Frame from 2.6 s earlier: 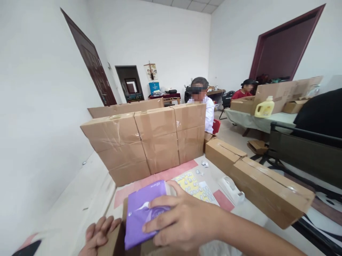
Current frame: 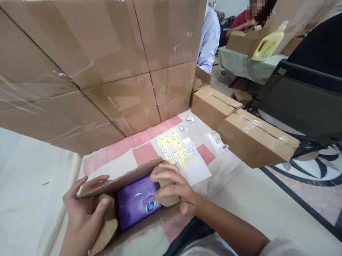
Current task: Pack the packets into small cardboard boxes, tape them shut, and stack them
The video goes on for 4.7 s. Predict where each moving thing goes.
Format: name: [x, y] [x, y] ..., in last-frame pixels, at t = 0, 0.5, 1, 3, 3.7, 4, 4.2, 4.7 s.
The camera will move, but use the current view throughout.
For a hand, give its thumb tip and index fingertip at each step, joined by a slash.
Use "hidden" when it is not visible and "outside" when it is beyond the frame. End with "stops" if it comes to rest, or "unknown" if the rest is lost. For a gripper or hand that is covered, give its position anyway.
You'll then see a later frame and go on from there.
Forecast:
small cardboard box with tape patches: [131, 210] [132, 190] [137, 187] hidden [140, 176] [137, 178] stops
strip of clear tape: hidden hidden hidden hidden [220, 142] [220, 149] [221, 152] [218, 154]
left hand: [99, 200]/[99, 189] [147, 213]/[135, 189] [147, 205]/[145, 185] unknown
right hand: [180, 217]/[157, 199] [176, 167]/[173, 156] [223, 143]/[221, 137] [221, 143]/[220, 148] [218, 141]/[225, 149] [220, 146]/[225, 151] [222, 151]/[231, 159] [221, 150]/[227, 158]

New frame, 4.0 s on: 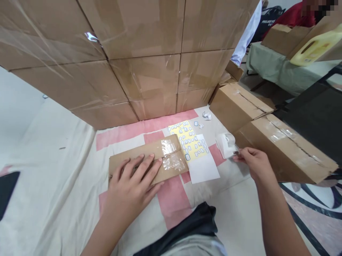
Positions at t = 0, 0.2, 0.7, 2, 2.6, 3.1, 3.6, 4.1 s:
small cardboard box with tape patches: [149, 162] [149, 164] [149, 165] [134, 190] [138, 173] [138, 173] [138, 173] [142, 168]
strip of clear tape: [236, 153] [237, 156] [233, 158] [150, 209] [153, 197] [149, 204] [145, 195] [160, 159]
left hand: [159, 177]/[159, 162] [158, 179]/[159, 164] [158, 179]/[158, 164] [153, 232]/[148, 181] [147, 201]/[149, 189] [149, 205]/[152, 209] [139, 198]/[140, 201] [155, 158]/[153, 161]
right hand: [237, 150]/[241, 157] [238, 156]/[246, 166] [237, 155]/[242, 165] [159, 210]/[171, 239] [160, 196]/[172, 221] [153, 224]/[161, 225] [170, 171]/[166, 156] [170, 163]/[164, 146]

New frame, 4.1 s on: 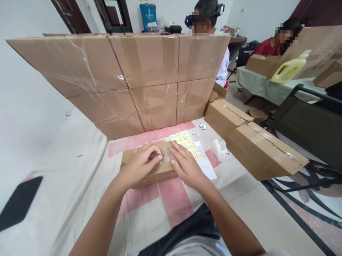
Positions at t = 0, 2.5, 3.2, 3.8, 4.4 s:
small cardboard box with tape patches: [151, 164] [249, 196] [307, 202] [302, 194] [272, 170]
sealed small cardboard box: [265, 151] [265, 151] [265, 151] [258, 146] [246, 135]
sealed small cardboard box: [227, 119] [227, 119] [227, 119] [227, 114] [221, 108]
right hand: [172, 160]/[167, 148] [277, 250]/[311, 217] [328, 235]/outside [332, 227]/outside [293, 198]/[326, 193]

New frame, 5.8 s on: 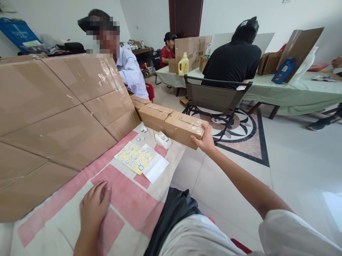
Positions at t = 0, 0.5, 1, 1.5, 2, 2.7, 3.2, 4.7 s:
small cardboard box with tape patches: [184, 129] [176, 127] [181, 129] [181, 129] [181, 129] [181, 126] [171, 125] [172, 124]
sealed small cardboard box: [156, 117] [148, 116] [143, 113] [150, 113] stops
left hand: [108, 189]/[107, 183] [106, 190]/[107, 184] [106, 189]/[108, 183] [106, 190]/[108, 184] [107, 190]/[109, 184] [107, 191]/[110, 184] [107, 192]/[110, 184] outside
right hand: [191, 137]/[201, 125] [179, 133]/[190, 122] [151, 123]/[154, 106] [150, 116]/[152, 104] [147, 116]/[149, 105] [173, 128]/[173, 112] [166, 125]/[167, 113] outside

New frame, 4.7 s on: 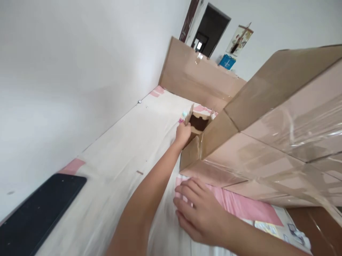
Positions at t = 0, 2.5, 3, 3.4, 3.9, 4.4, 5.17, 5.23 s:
pink and white packet: [183, 118] outside hidden hidden hidden outside outside hidden
small cardboard box with printed flap: [197, 128] hidden hidden outside outside outside outside outside
right hand: [180, 209]/[175, 205] outside unknown

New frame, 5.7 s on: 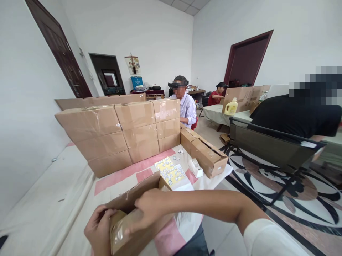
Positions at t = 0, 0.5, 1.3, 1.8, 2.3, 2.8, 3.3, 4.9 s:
small cardboard box with printed flap: [140, 217] [141, 215] [140, 207] [143, 207] [142, 203] [145, 201] [146, 203] [148, 206]
left hand: [114, 207]/[108, 208] [107, 228]/[104, 224] [132, 228]/[135, 207] [90, 252]/[115, 220] outside/[117, 227] [126, 211]/[126, 191] [136, 232]/[134, 208] [135, 232]/[137, 213]
right hand: [124, 245]/[142, 216] [158, 214]/[155, 201] [155, 215]/[157, 198] [169, 200]/[163, 194] [170, 201]/[162, 196] [169, 192]/[165, 183] [199, 167]/[198, 169] [191, 166]/[194, 169]

